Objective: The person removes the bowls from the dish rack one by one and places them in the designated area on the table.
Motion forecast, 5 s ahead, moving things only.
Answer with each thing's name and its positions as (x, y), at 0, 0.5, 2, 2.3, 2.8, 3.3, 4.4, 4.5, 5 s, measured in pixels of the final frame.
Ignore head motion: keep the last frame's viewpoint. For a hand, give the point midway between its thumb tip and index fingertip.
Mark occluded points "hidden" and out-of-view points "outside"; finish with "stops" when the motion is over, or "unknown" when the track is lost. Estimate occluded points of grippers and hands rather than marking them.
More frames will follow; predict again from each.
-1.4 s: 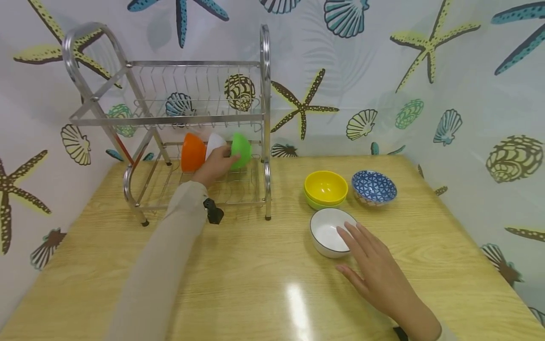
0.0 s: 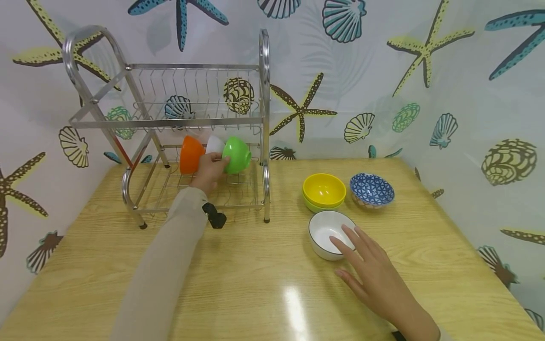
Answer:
green plastic bowl: (237, 154) (235, 155) (236, 152) (235, 155) (237, 159) (236, 165) (237, 186) (238, 189) (250, 206)
left hand: (232, 157) (230, 158) (231, 158) (230, 162) (230, 166) (228, 173) (226, 193) (227, 196) (239, 217)

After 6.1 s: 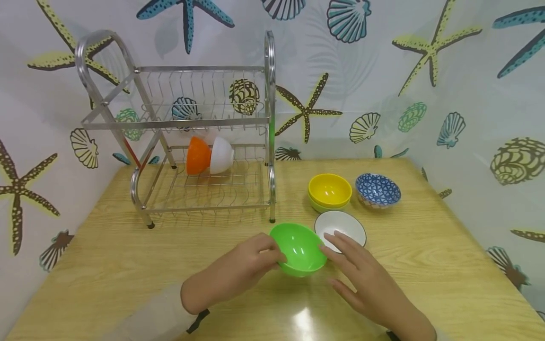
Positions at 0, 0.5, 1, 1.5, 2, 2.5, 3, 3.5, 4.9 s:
green plastic bowl: (298, 249) (311, 253) (313, 251) (311, 250) (310, 252) (313, 252) (319, 247) (361, 224) (392, 232)
left hand: (283, 261) (298, 266) (299, 265) (295, 264) (295, 266) (296, 269) (298, 262) (285, 244) (267, 236)
right hand: (323, 259) (317, 266) (323, 267) (325, 270) (327, 272) (331, 274) (338, 268) (373, 249) (392, 249)

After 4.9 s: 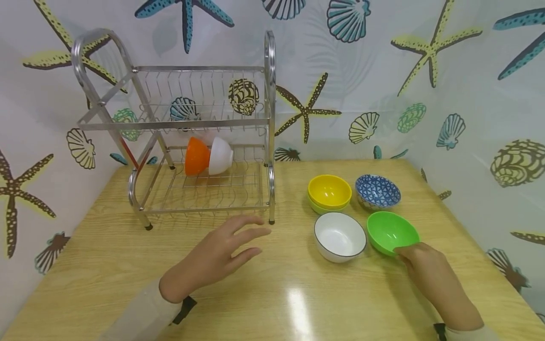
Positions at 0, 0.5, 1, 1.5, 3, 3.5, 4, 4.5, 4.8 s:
left hand: (267, 238) (266, 240) (266, 240) (267, 247) (230, 155) (218, 150) stops
right hand: (392, 251) (390, 252) (386, 251) (382, 252) (352, 271) (348, 262) unknown

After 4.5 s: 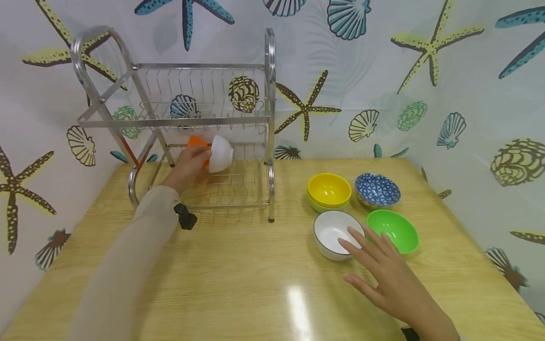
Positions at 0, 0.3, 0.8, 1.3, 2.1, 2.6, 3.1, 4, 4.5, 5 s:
plain white plastic bowl: (221, 153) (220, 153) (221, 153) (220, 153) (223, 154) (224, 152) (221, 148) (228, 155) (231, 162) (235, 168)
left hand: (213, 150) (216, 150) (219, 154) (217, 157) (218, 157) (218, 156) (214, 152) (220, 162) (223, 169) (226, 175)
right hand: (341, 255) (339, 256) (339, 258) (339, 259) (339, 260) (337, 259) (336, 259) (331, 262) stops

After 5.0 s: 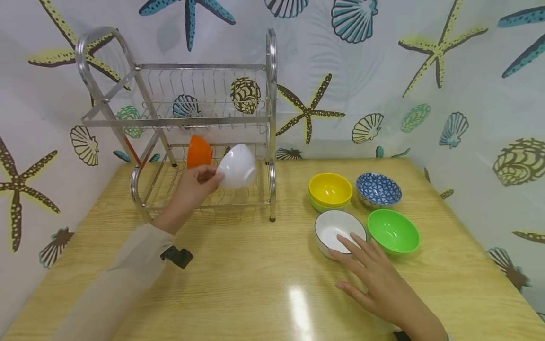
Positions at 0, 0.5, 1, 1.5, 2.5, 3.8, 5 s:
plain white plastic bowl: (237, 167) (241, 176) (246, 194) (262, 220) (293, 258) (306, 266) (303, 264)
left hand: (228, 174) (231, 184) (234, 201) (247, 221) (275, 263) (284, 276) (284, 276)
right hand: (331, 262) (331, 263) (332, 266) (332, 266) (326, 266) (326, 285) (324, 279)

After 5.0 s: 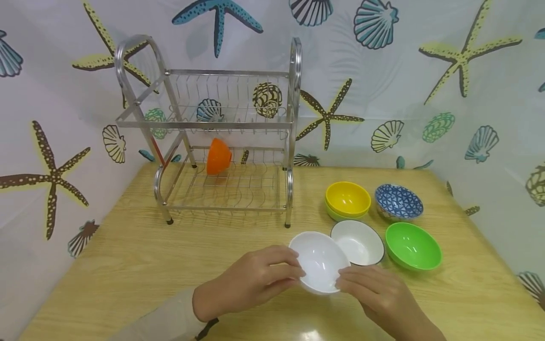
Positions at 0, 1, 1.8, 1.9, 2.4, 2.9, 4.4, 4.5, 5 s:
plain white plastic bowl: (319, 262) (414, 222) (416, 239) stops
left hand: (299, 275) (242, 204) (237, 203) (237, 203) (237, 205) (239, 199) (225, 146) (221, 147) (214, 152)
right hand: (341, 280) (421, 247) (417, 255) (417, 255) (405, 247) (376, 254) (354, 259) stops

